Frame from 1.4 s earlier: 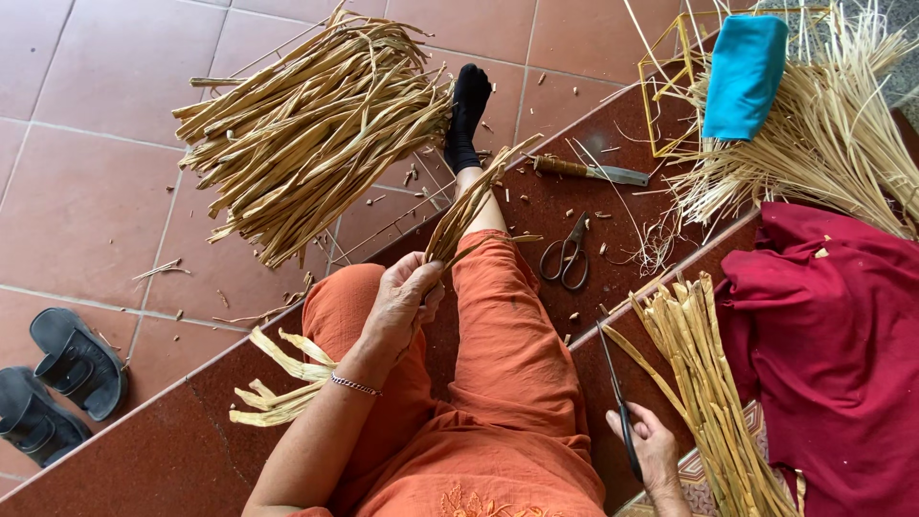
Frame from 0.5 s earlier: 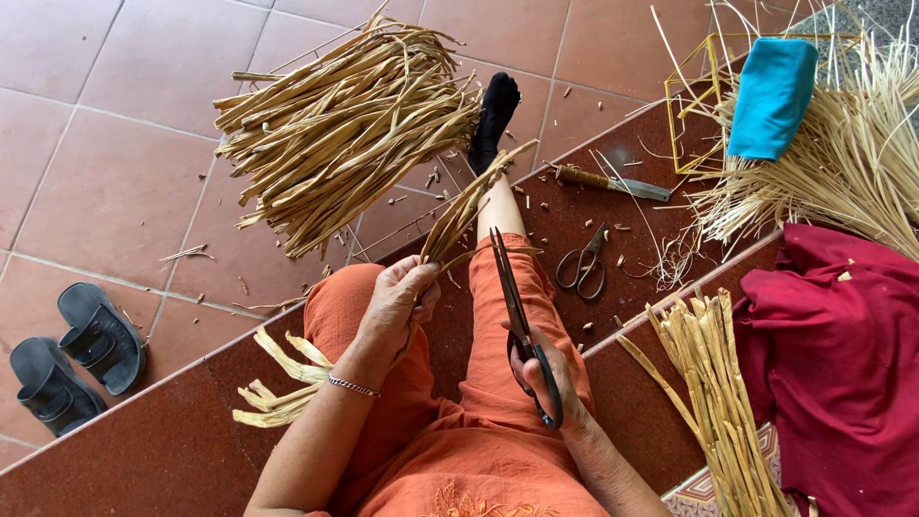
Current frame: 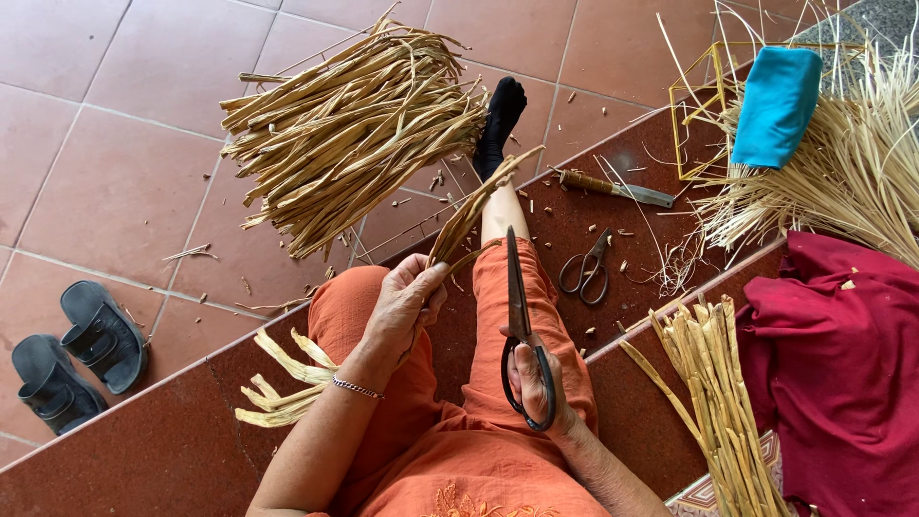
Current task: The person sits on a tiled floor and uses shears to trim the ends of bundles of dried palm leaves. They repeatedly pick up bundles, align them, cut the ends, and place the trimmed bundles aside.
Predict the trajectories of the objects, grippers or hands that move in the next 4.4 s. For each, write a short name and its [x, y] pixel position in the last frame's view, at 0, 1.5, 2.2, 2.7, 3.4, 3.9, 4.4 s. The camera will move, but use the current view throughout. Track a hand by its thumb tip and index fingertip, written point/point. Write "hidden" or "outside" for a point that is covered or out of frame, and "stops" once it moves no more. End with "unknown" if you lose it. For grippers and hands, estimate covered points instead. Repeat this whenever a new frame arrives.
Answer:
large black-handled shears: [521, 333] [529, 339] [550, 323] [546, 321] [550, 320] [554, 319] [583, 318]
thin bundle of dried leaves: [422, 287] [403, 319] [412, 312] [405, 310] [405, 300] [407, 303] [424, 310]
left hand: [438, 265]/[438, 273] [424, 302]/[423, 304] [433, 299]/[433, 303] [423, 284]/[429, 300] [423, 276]/[424, 287] [428, 284]/[431, 295] [446, 294]/[451, 306]
right hand: [523, 348]/[502, 329] [514, 374]/[514, 344] [537, 355]/[541, 313] [563, 343]/[524, 322] [557, 350]/[536, 303] [562, 340]/[536, 325] [614, 352]/[576, 310]

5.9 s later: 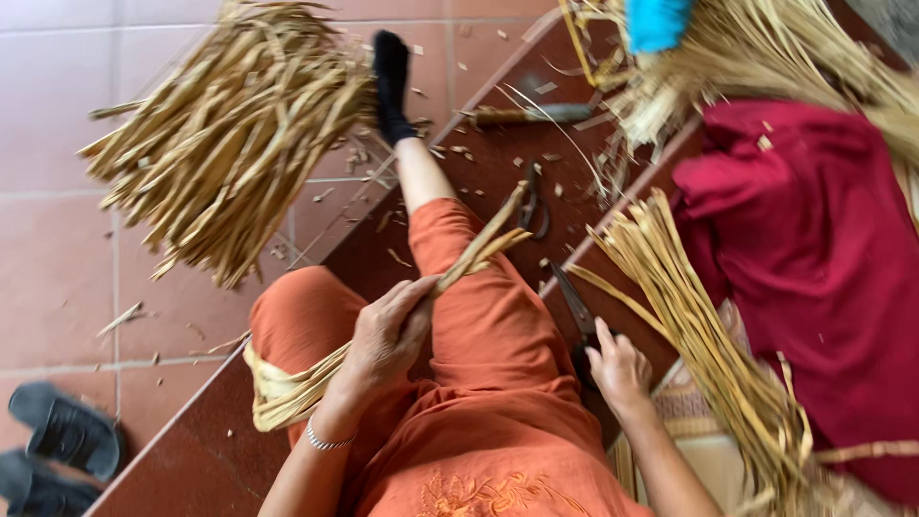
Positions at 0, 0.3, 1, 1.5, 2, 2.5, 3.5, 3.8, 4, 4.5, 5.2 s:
large black-handled shears: [586, 329] [592, 231] stops
thin bundle of dried leaves: [391, 319] [476, 308] [648, 307] [832, 348] [787, 322] hidden hidden hidden hidden hidden hidden
left hand: [427, 304]/[435, 278] [500, 306]/[510, 262] [561, 310]/[556, 289] [739, 265]/[791, 247] [589, 182]/[594, 157] [391, 105]/[382, 103] outside outside outside outside [235, 17]/outside
right hand: [589, 353]/[600, 319] [580, 322]/[587, 304] [803, 320]/[790, 326] outside outside/[911, 397] [658, 257]/[667, 269] [343, 19]/[303, 16] outside/[284, 2] outside/[279, 4] [309, 14]/[292, 31] outside/[255, 3]

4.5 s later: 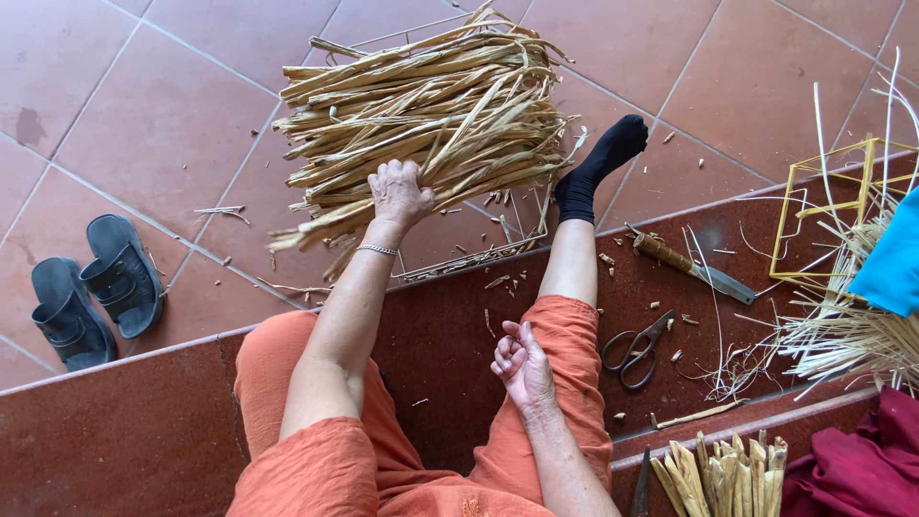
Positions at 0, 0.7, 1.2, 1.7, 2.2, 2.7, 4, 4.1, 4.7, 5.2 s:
thick bundle of dried leaves: [416, 190] [466, 267] [534, 401] [532, 468] [391, 482] [384, 470] outside outside outside outside
left hand: [428, 186]/[418, 164] [465, 292]/[464, 265] [501, 437]/[499, 379] [483, 482]/[487, 454] outside/[389, 462] [405, 497]/[386, 460] outside outside outside outside
right hand: [528, 320]/[504, 322] [517, 352]/[492, 327] [546, 371]/[541, 348] outside/[457, 477] outside/[359, 484] outside/[360, 477] outside outside outside outside

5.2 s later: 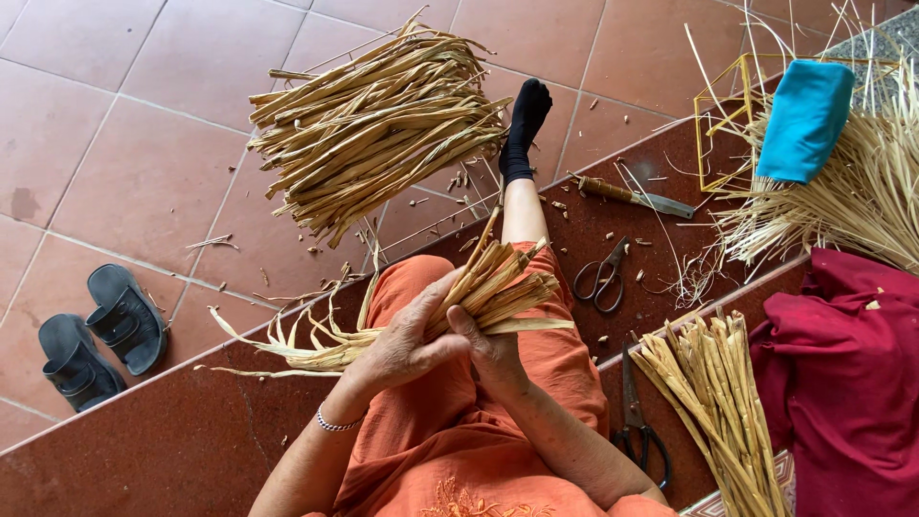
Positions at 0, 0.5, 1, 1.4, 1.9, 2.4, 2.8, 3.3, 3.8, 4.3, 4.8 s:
large black-handled shears: [632, 414] [632, 414] [632, 414] [632, 414] [623, 417] [614, 421] [623, 398] [627, 389] [567, 328] [497, 275] [485, 270]
thick bundle of dried leaves: [424, 325] [428, 325] [431, 313] [415, 301] [393, 295] [407, 279] [405, 273] [381, 255] [380, 263] [370, 261] [372, 252]
left hand: [463, 339]/[457, 269] [463, 344]/[472, 323] [461, 313]/[469, 315] [449, 290]/[455, 284] [421, 297]/[425, 291] [434, 280]/[437, 273] [436, 265]/[439, 259] [419, 246]/[426, 235] [416, 252]/[420, 242] [410, 247]/[415, 239] [409, 240]/[414, 230]
right hand: [457, 313]/[460, 287] [460, 321]/[444, 275] [489, 280]/[486, 264] [547, 276]/[534, 249] [595, 319]/[592, 319] [614, 450]/[632, 436] [625, 427]/[643, 413] [623, 421]/[652, 397] [571, 345]/[551, 301] [497, 290]/[478, 242] [484, 276]/[465, 253]

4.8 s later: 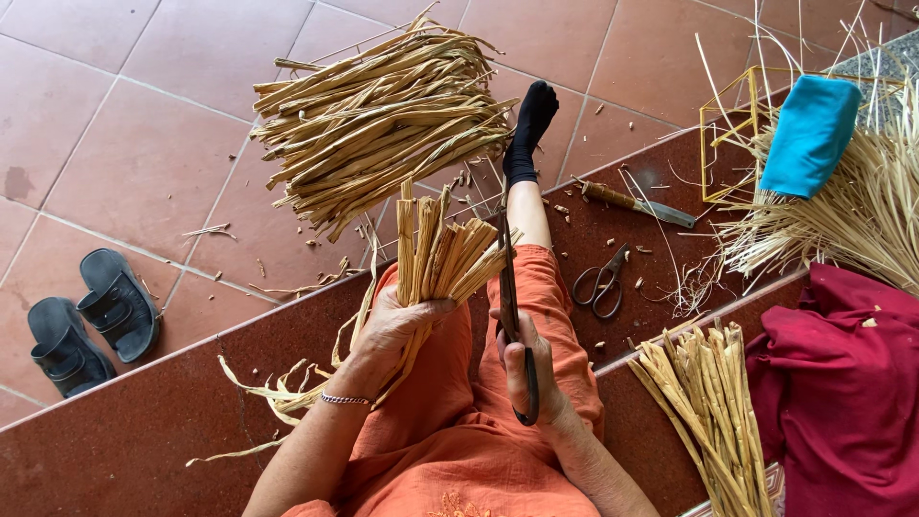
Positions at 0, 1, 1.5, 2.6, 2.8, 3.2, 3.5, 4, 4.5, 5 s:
large black-handled shears: [511, 325] [508, 322] [512, 309] [504, 308] [507, 307] [495, 319] [501, 308] [515, 297] [491, 310] [491, 303]
left hand: [448, 304]/[452, 292] [446, 297]/[453, 296] [446, 293]/[453, 290] [447, 290]/[453, 283] [447, 288]/[453, 279] [439, 278]/[447, 268] [452, 290]/[456, 284] [445, 280]/[445, 256] [438, 278]/[445, 259] [442, 283]/[447, 267]
right hand: [518, 345]/[495, 312] [518, 339]/[494, 297] [518, 321]/[494, 307] [509, 331]/[491, 300] [516, 323]/[488, 308] [505, 334]/[479, 317] [510, 326]/[488, 301] [523, 317]/[497, 315] [501, 331]/[483, 299] [498, 319]/[483, 305]

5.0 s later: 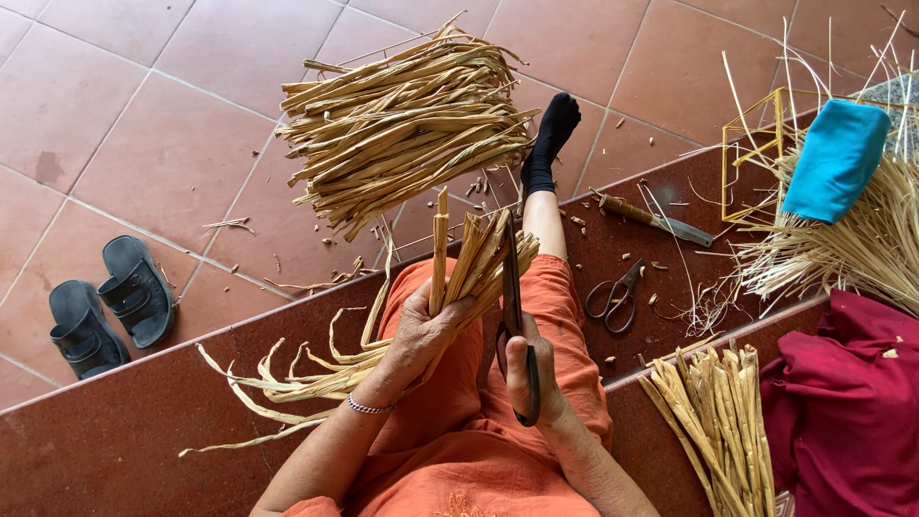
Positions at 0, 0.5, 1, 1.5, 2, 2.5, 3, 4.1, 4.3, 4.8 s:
large black-handled shears: [514, 325] [523, 320] [545, 317] [551, 320] [523, 327] [511, 329] [505, 323] [513, 317] [515, 318] [544, 307]
left hand: [466, 301]/[471, 285] [476, 299]/[476, 284] [483, 307]/[474, 298] [484, 310]/[476, 299] [468, 294]/[470, 284] [459, 288]/[465, 277] [452, 291]/[454, 281] [465, 295]/[466, 291] stops
right hand: [520, 341]/[503, 324] [532, 341]/[512, 300] [541, 337]/[542, 297] [546, 332]/[542, 306] [536, 345]/[510, 347] [522, 347]/[497, 328] [513, 343]/[499, 299] [520, 331]/[508, 342] [523, 328]/[506, 353] [557, 326]/[519, 311]

